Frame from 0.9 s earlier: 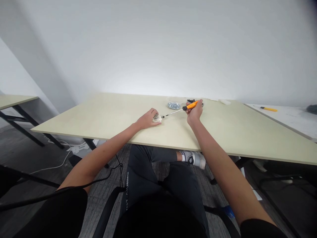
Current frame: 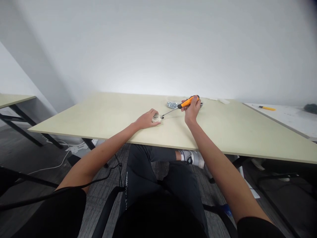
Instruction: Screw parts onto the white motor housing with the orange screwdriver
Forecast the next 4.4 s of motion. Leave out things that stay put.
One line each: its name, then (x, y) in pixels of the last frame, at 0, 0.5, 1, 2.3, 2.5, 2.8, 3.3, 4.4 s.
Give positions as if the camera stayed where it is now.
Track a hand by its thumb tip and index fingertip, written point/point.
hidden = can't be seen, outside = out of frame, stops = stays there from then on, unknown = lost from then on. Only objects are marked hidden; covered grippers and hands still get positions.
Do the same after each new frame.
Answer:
right hand: (197, 95)/(192, 99) (194, 95)/(189, 99) (189, 96)/(189, 96) (187, 97)/(186, 96) (187, 98)/(189, 94) stops

